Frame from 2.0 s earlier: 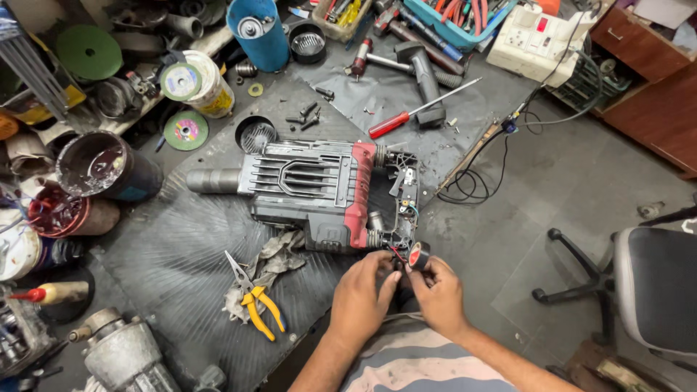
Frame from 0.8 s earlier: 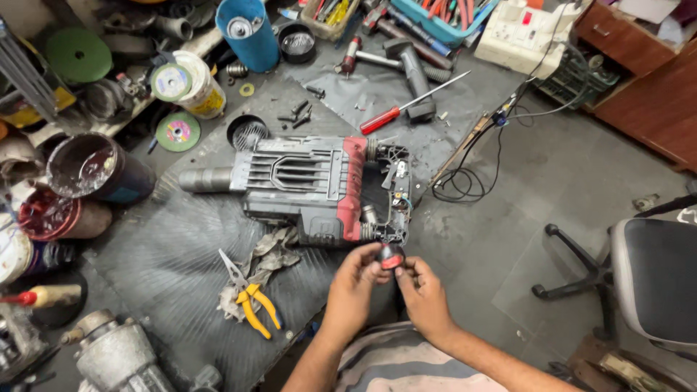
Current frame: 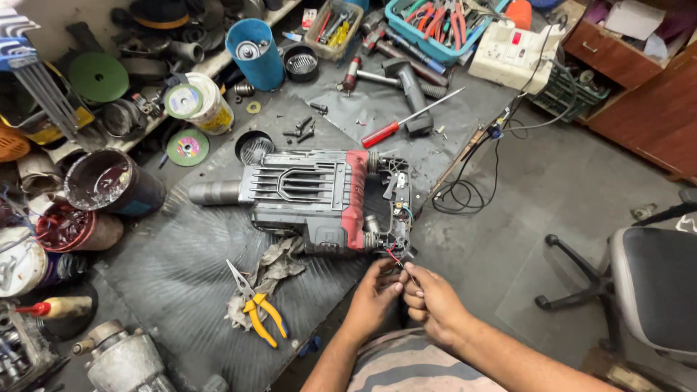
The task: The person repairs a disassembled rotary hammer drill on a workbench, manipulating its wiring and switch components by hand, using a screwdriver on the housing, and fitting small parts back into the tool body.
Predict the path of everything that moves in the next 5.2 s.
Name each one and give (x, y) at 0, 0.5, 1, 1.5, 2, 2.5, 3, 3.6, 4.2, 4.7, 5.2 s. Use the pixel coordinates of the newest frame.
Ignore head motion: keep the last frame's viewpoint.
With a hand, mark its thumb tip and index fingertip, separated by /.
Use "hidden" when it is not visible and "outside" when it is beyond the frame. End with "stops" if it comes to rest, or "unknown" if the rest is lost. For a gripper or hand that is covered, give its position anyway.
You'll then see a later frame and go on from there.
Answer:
black electrical tape roll: (390, 278) (396, 274) (388, 280) (399, 270) (404, 267) (385, 279) (387, 267) (384, 274) (382, 281) (395, 272) (401, 269)
left hand: (405, 281)/(400, 253) (401, 284)/(397, 267) (385, 290)/(382, 273) (382, 287)/(386, 270) (397, 272)/(406, 266) (380, 287)/(380, 279) (368, 261)/(383, 266) (403, 263)/(407, 258) (386, 284)/(380, 274) (371, 279)/(377, 268) (399, 260)/(407, 259)
right hand: (411, 264)/(407, 279) (405, 261)/(408, 277) (403, 276)/(403, 272) (396, 283)/(398, 279) (401, 271)/(400, 285) (399, 271)/(395, 272) (401, 279)/(398, 284) (395, 278)/(400, 284) (397, 280)/(400, 273) (396, 280)/(394, 280) (398, 278)/(405, 286)

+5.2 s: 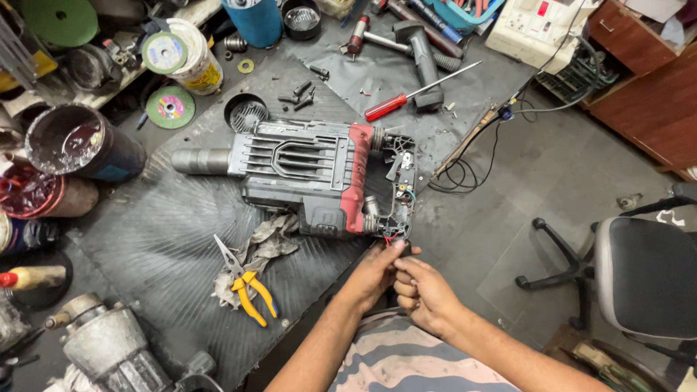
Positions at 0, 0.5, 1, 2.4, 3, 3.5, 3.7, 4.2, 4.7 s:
black electrical tape roll: (402, 250) (385, 258) (404, 254) (414, 255) (398, 267) (390, 256) (391, 266) (404, 268) (402, 260)
left hand: (401, 242)/(408, 241) (389, 264)/(388, 259) (396, 259)/(391, 259) (407, 246)/(413, 249) (390, 282)/(397, 267) (409, 249)/(410, 249) (394, 269)/(400, 267) (395, 264)/(381, 242) (414, 260)/(408, 249)
right hand: (398, 259)/(405, 268) (402, 256)/(402, 264) (395, 267)/(389, 262) (405, 271)/(399, 279) (404, 276)/(401, 266) (404, 278)/(402, 274) (407, 274)/(404, 269) (407, 281)/(402, 278) (400, 279)/(401, 292)

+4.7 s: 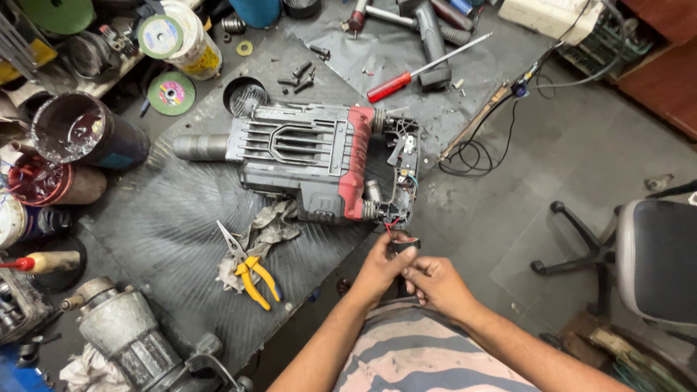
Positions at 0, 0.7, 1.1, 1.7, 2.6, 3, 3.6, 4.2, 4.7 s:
black electrical tape roll: (404, 247) (400, 254) (408, 244) (386, 256) (379, 241) (402, 229) (382, 245) (395, 258) (357, 258)
black power cord with stripped wire ends: (399, 238) (400, 237) (400, 242) (400, 249) (394, 238) (392, 237) (388, 234) (386, 230) (385, 226)
left hand: (416, 248)/(411, 236) (396, 260)/(379, 235) (424, 248)/(424, 228) (383, 264)/(385, 258) (366, 238)/(371, 237) (392, 228)/(398, 221) (391, 247)/(381, 231) (396, 254)/(377, 246) (390, 252)/(378, 245)
right hand: (402, 267)/(403, 280) (405, 274)/(400, 268) (406, 274)/(407, 279) (414, 264)/(410, 260) (395, 248)/(399, 247) (393, 239)/(393, 252) (398, 245)/(396, 235) (382, 232)/(379, 236) (379, 230)/(379, 233)

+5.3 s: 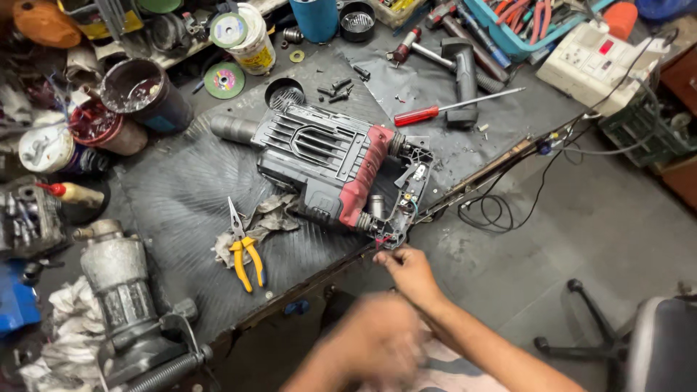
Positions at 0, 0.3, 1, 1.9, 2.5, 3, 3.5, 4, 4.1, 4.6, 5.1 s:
black electrical tape roll: (305, 256) (286, 251) (274, 238) stops
black power cord with stripped wire ends: (382, 252) (383, 257) (387, 264) (407, 265) (409, 253) (408, 250) (414, 236) (428, 237) (430, 234) (403, 255) (390, 249)
left hand: (394, 316)/(393, 307) (298, 244)/(291, 241) (387, 263)/(401, 258) (403, 258)/(395, 255) (385, 250)/(396, 240) (393, 259)/(393, 245) (411, 242)/(406, 234) (420, 248)/(418, 241) (423, 246)/(421, 239) (404, 263)/(399, 251) (401, 269)/(397, 252)
right hand: (376, 248)/(376, 255) (384, 252)/(380, 268) (397, 283)/(377, 297) (422, 293)/(417, 281) (439, 270)/(429, 269) (440, 259)/(440, 246) (451, 255)/(471, 236) (439, 235)/(441, 223) (440, 237)/(442, 226) (442, 219)/(442, 209) (394, 92)/(398, 86)

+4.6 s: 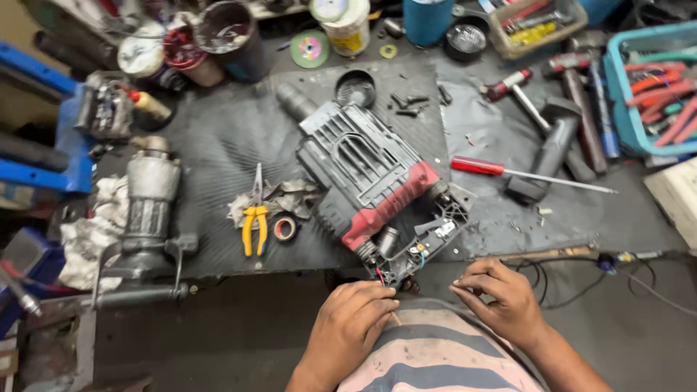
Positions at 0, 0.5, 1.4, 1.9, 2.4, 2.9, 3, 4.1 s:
black power cord with stripped wire ends: (392, 313) (381, 301) (400, 313) stops
small metal wire terminal: (470, 139) (473, 139) (446, 247) (447, 298) (446, 291) (450, 287) (452, 286) (450, 245)
left hand: (389, 320)/(390, 307) (382, 325)/(385, 308) (411, 297)/(413, 276) (438, 300)/(446, 293) (434, 290)/(447, 285) (444, 290)/(451, 283) (444, 291)/(453, 283) (450, 253)/(452, 248)
right hand: (456, 292)/(460, 284) (474, 138)/(482, 133) (452, 253)/(455, 242) (455, 303)/(459, 291) (465, 305)/(457, 294) (470, 303)/(460, 290) (472, 301)/(462, 291) (467, 252)/(466, 243)

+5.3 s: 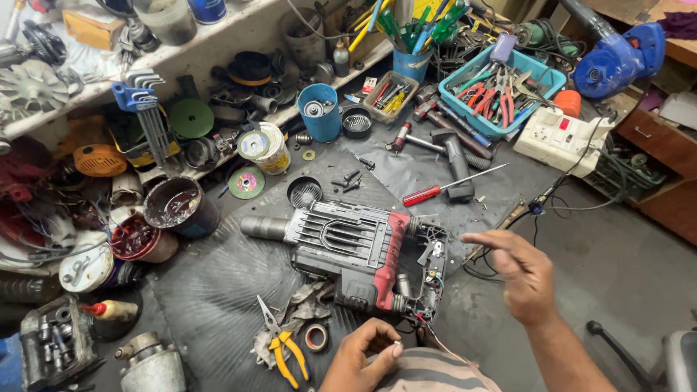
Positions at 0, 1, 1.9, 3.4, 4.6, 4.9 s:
black power cord with stripped wire ends: (432, 338) (432, 338) (432, 338) (444, 314) (442, 323) (438, 324)
small metal wire terminal: (397, 343) (420, 335) (411, 321) (452, 318) (441, 324) (438, 326)
left hand: (398, 347)/(394, 340) (416, 341)/(421, 333) (408, 321)/(416, 321) (441, 322)/(440, 316) (435, 330)/(442, 323) (431, 327)/(432, 320)
right hand: (496, 253)/(477, 239) (642, 262)/(561, 223) (491, 246)/(477, 238) (459, 328)/(457, 319) (439, 333)/(430, 328) (439, 332)/(432, 327)

